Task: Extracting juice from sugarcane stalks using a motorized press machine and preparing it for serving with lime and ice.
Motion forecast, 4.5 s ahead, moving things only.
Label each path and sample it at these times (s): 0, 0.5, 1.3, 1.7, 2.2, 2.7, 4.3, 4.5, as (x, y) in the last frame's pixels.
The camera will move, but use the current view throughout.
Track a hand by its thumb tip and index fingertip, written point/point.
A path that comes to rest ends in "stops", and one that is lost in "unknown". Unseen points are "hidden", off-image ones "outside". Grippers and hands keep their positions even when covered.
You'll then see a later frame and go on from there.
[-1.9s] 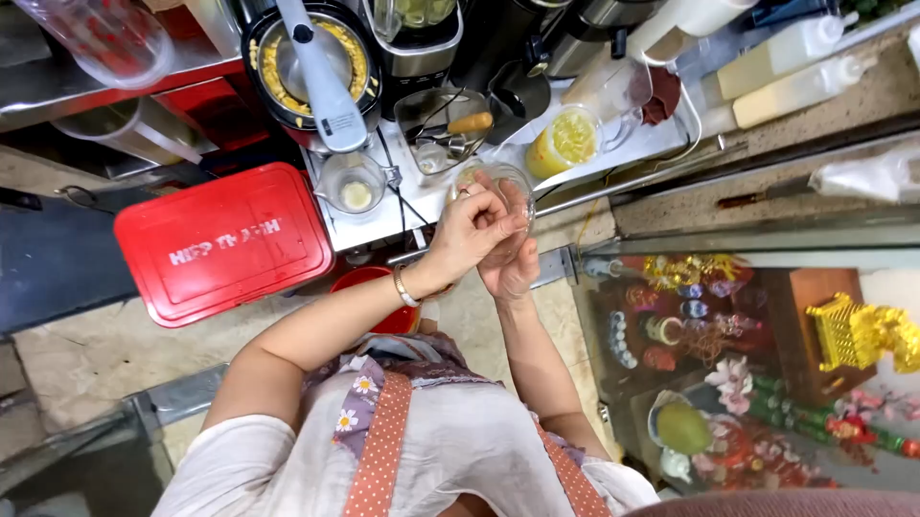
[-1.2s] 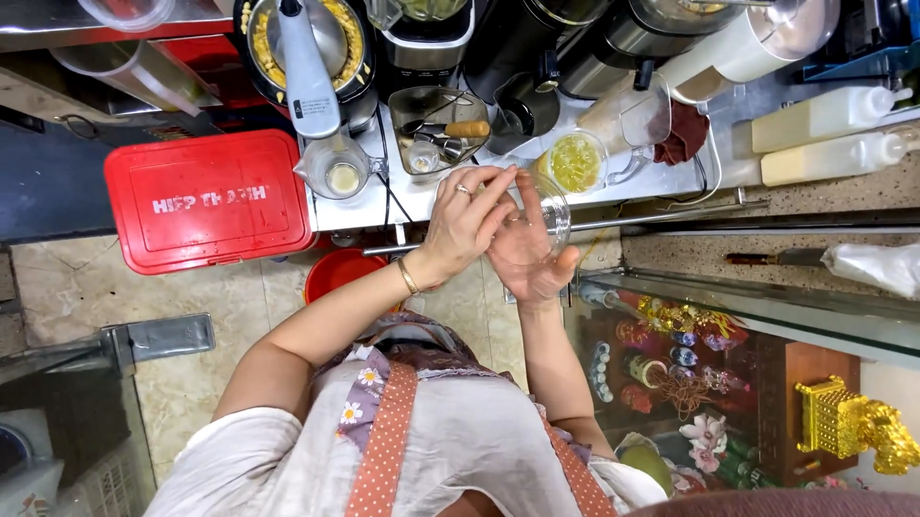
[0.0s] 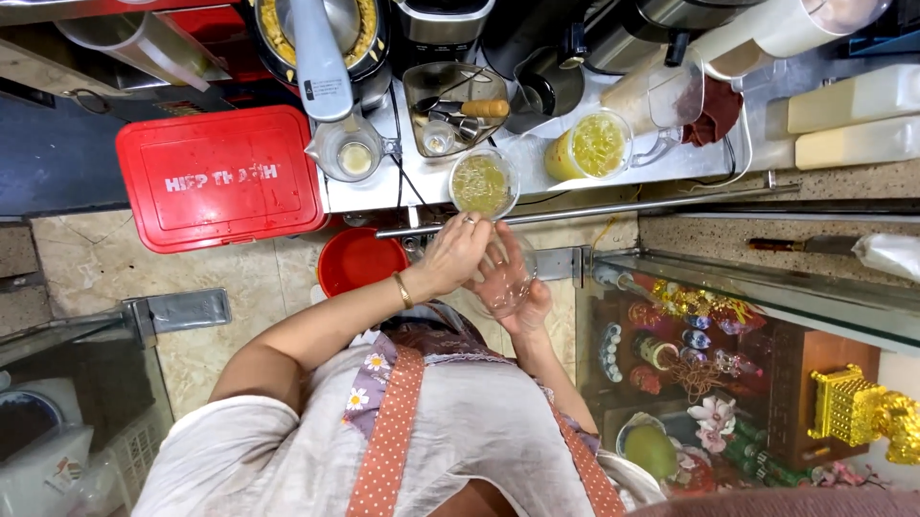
clear plastic cup of juice: (482, 184) (482, 184) (482, 184) (482, 184) (485, 179) (497, 170) stops
clear plastic lid: (499, 267) (500, 284) (606, 146) (591, 134) (597, 136) (608, 132) stops
clear plastic lid: (496, 270) (493, 294) (474, 264) (434, 249) (438, 238) (457, 259) hidden hidden
left hand: (480, 261)/(485, 235) (487, 281)/(497, 248) (445, 238)/(442, 229) (421, 236)/(429, 236) (468, 191)/(462, 173) (458, 192)/(450, 200) outside outside
right hand: (536, 287)/(500, 223) (541, 297)/(501, 233) (576, 202)/(631, 162) (557, 143)/(615, 95) (562, 169)/(590, 95) (521, 210)/(523, 185) outside outside

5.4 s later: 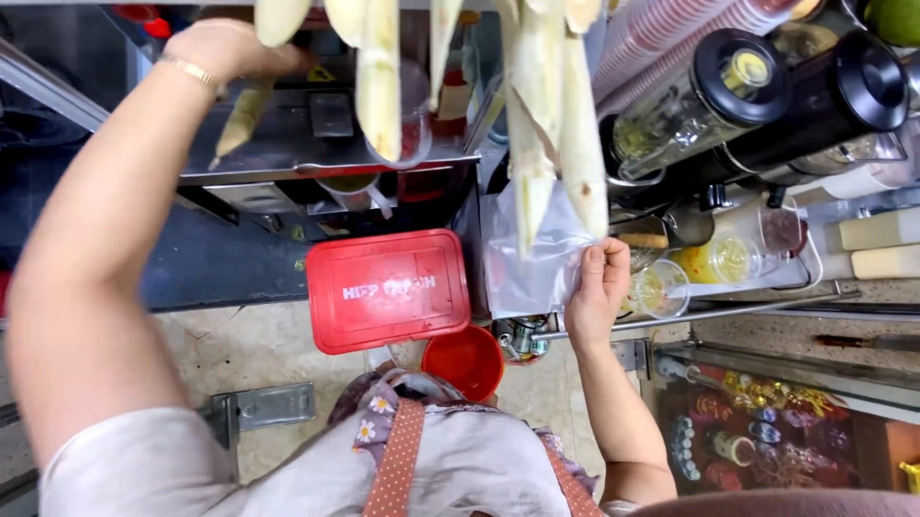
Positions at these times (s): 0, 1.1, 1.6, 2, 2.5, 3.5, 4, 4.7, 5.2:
clear plastic cup of juice: (719, 260) (719, 260) (719, 260) (719, 256) (754, 251) (725, 260) (740, 243) stops
clear plastic lid: (733, 258) (733, 258) (733, 258) (732, 253) (771, 249) (743, 259) (767, 242) stops
clear plastic bag: (535, 258) (625, 415) (708, 377) (712, 353) (729, 324) (688, 281) (708, 262) (760, 248) (765, 237)
left hand: (315, 91)/(292, 38) (627, 435)/(619, 407) (688, 367)/(691, 361) (683, 366)/(685, 330) (716, 338)/(699, 301) (689, 292)/(659, 249) (696, 288)/(674, 238) (755, 259)/(718, 224) (763, 249)/(732, 209)
right hand: (596, 248)/(594, 246) (647, 393)/(645, 397) (737, 362)/(734, 364) (718, 281)/(746, 226) (758, 279)/(780, 219) (721, 284)/(744, 232) (739, 254)/(735, 256) (808, 220)/(802, 223) (812, 208)/(808, 212)

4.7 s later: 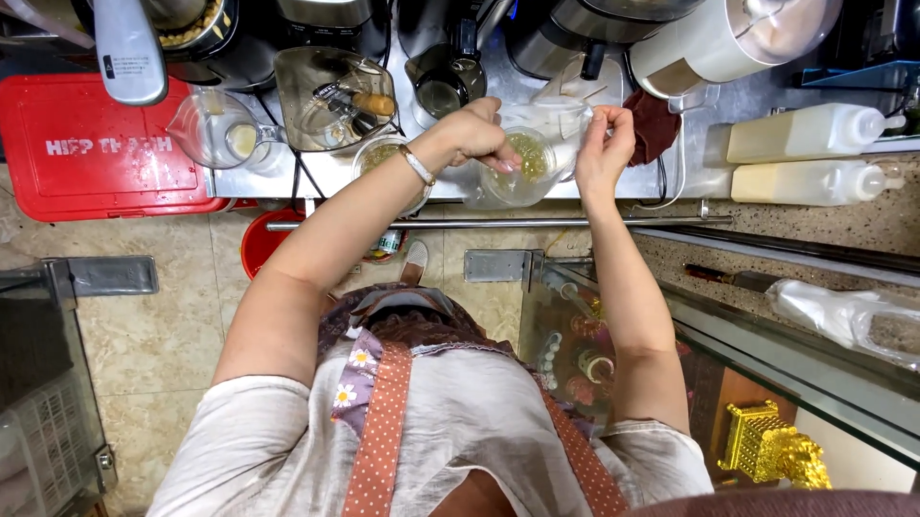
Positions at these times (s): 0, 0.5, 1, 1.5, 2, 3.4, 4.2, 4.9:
clear plastic bag: (539, 146) (539, 130) (542, 115) stops
left hand: (510, 159)/(496, 107) (511, 144)/(503, 84) outside outside outside (435, 219)/(469, 182) outside outside
right hand: (599, 112)/(596, 116) (602, 92)/(599, 99) (594, 158)/(604, 139) (484, 219)/(493, 205) (466, 214)/(471, 201) (539, 173)/(564, 147) (212, 267)/(214, 250) outside

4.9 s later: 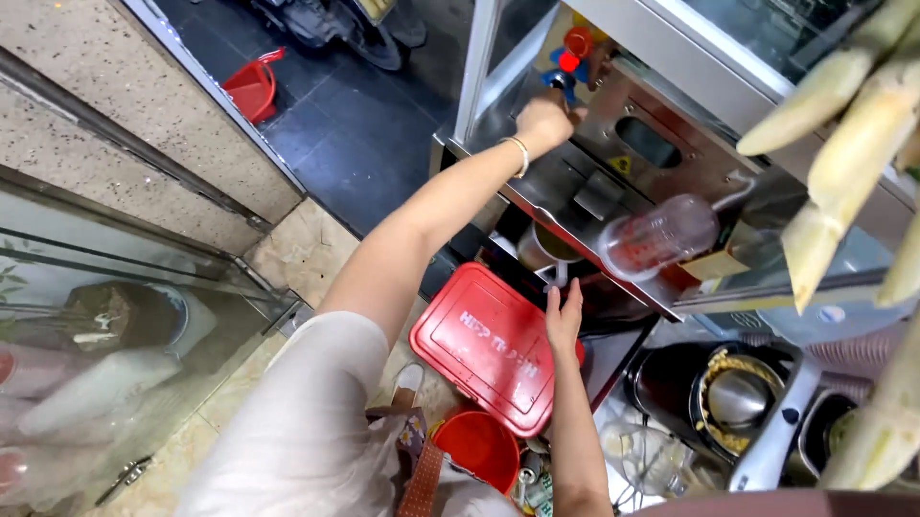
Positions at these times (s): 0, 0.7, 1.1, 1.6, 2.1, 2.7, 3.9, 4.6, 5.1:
translucent plastic pitcher: (548, 250) (542, 257) (548, 276) (548, 274) (544, 272) (546, 273) outside outside outside
left hand: (583, 113)/(560, 108) (576, 186)/(561, 186) (582, 215)/(571, 211) (579, 231)/(578, 231) (593, 222)/(587, 224) (588, 218)/(589, 218) (548, 171)/(542, 175) (550, 165)/(542, 177) (542, 171)/(537, 172)
right hand: (554, 289)/(576, 278) (564, 268)/(557, 280) (566, 264)/(555, 270) (562, 270)/(553, 280) (565, 271)/(555, 280) (568, 269)/(555, 279) outside outside outside

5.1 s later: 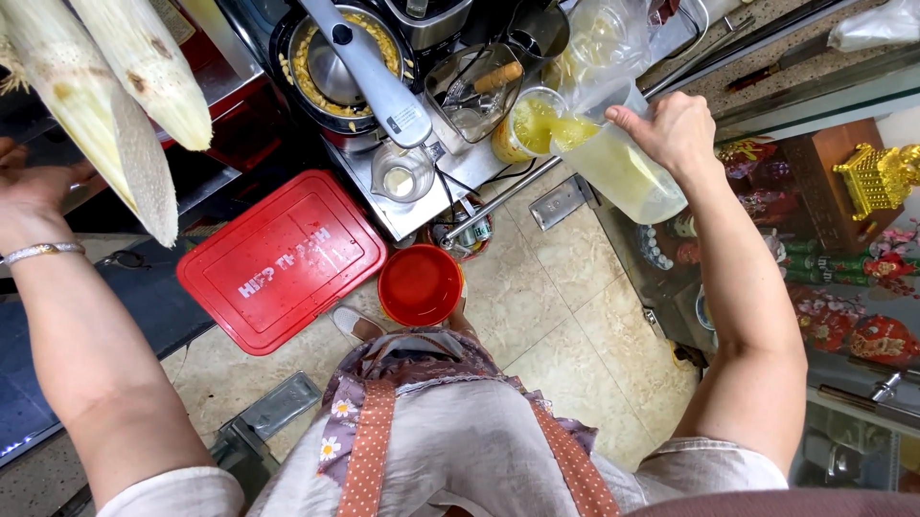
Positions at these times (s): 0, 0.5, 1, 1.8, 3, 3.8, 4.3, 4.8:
translucent plastic pitcher: (615, 155) (622, 153) (624, 147) (340, 256) (176, 173) stops
left hand: (0, 131)/(10, 135) (7, 135)/(17, 139) (5, 134)/(15, 140) (27, 109)/(45, 95) outside outside (179, 406)/(165, 332) (251, 341)/(209, 278)
right hand: (605, 116)/(654, 130) (609, 111)/(659, 123) (615, 113)/(661, 124) (401, 233)/(402, 251) (321, 215)/(321, 208) (238, 245)/(229, 240) (222, 251)/(183, 223) (351, 286)/(335, 273)

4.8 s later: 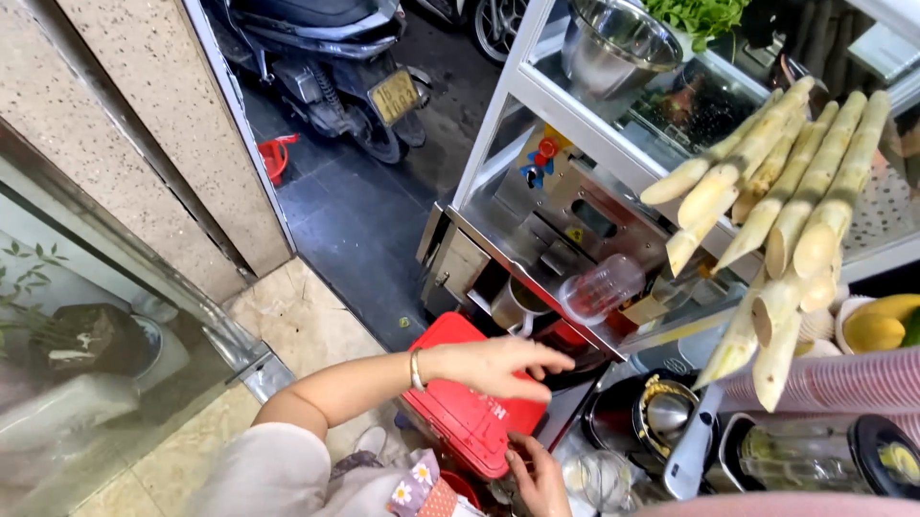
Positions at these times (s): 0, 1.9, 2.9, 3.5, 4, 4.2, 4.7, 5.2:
long peeled sugarcane stalk: hidden (655, 254) (483, 388) (498, 361) (525, 353) (529, 354) (538, 347) (514, 327)
left hand: (541, 403)/(565, 369) (726, 237)/(711, 256) outside (474, 355)/(504, 385) (502, 346)/(527, 385) (508, 347)/(540, 383) (531, 328)/(564, 363) (500, 311)/(523, 347)
right hand: (508, 456)/(512, 438) outside outside outside outside outside outside outside

